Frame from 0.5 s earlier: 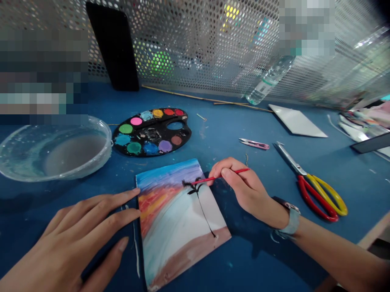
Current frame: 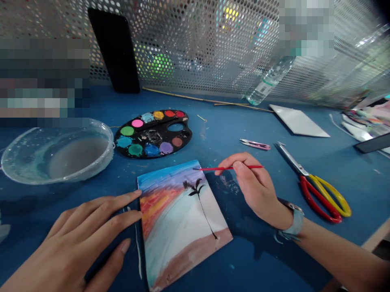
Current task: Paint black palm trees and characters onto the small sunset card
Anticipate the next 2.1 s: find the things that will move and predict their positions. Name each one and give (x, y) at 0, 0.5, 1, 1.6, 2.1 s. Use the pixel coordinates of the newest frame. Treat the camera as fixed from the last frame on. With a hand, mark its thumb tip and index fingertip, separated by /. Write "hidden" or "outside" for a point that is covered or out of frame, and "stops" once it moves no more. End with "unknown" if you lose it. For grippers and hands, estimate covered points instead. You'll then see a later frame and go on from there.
thin red paintbrush: (227, 168) (202, 114) (202, 116) (218, 181) (219, 178)
right hand: (236, 162)/(223, 168) (198, 101)/(198, 116) (201, 104)/(201, 120) (221, 171)/(213, 183) (222, 169)/(214, 182)

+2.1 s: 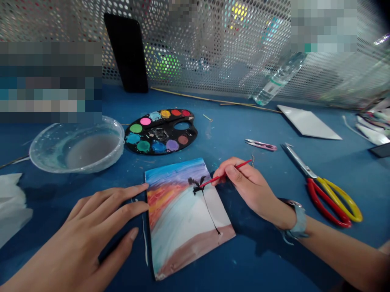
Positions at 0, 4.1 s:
thin red paintbrush: (224, 175) (206, 111)
right hand: (226, 166)/(218, 178) (205, 104)/(203, 115)

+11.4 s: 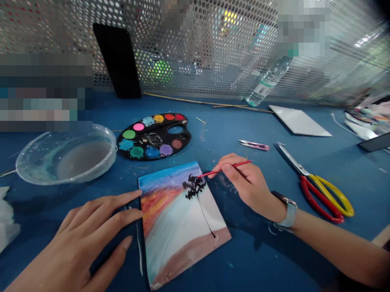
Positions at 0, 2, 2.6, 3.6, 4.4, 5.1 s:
thin red paintbrush: (222, 170) (234, 146) (229, 133) (226, 188) (228, 190) (230, 195)
right hand: (220, 170)/(210, 181) (238, 144)/(230, 144) (231, 131)/(225, 135) (236, 173)/(228, 184) (233, 173)/(227, 186) (234, 179)/(230, 194)

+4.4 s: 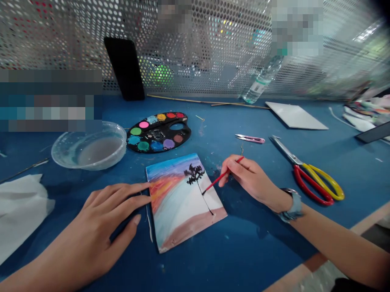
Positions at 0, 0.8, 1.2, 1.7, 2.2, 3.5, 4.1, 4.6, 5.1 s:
thin red paintbrush: (223, 174) (225, 178) (228, 180) (221, 122) (197, 118) (213, 187) (216, 181) (231, 170) (214, 185)
small sunset card: (183, 200) (183, 200) (183, 200) (183, 200) (185, 198) (192, 185) stops
left hand: (137, 217)/(151, 200) (137, 216)/(152, 200) (137, 215)/(151, 199) (139, 268)/(160, 264) outside/(181, 269) (158, 273)/(171, 238) (141, 241)/(164, 227) (140, 281)/(167, 250) (154, 271)/(171, 235)
right hand: (228, 160)/(223, 171) (228, 165)/(225, 178) (230, 164)/(229, 179) (227, 112)/(222, 121) (195, 107)/(197, 119) (220, 172)/(214, 185) (225, 167)/(218, 178) (242, 154)/(235, 165) (221, 169)/(215, 183)

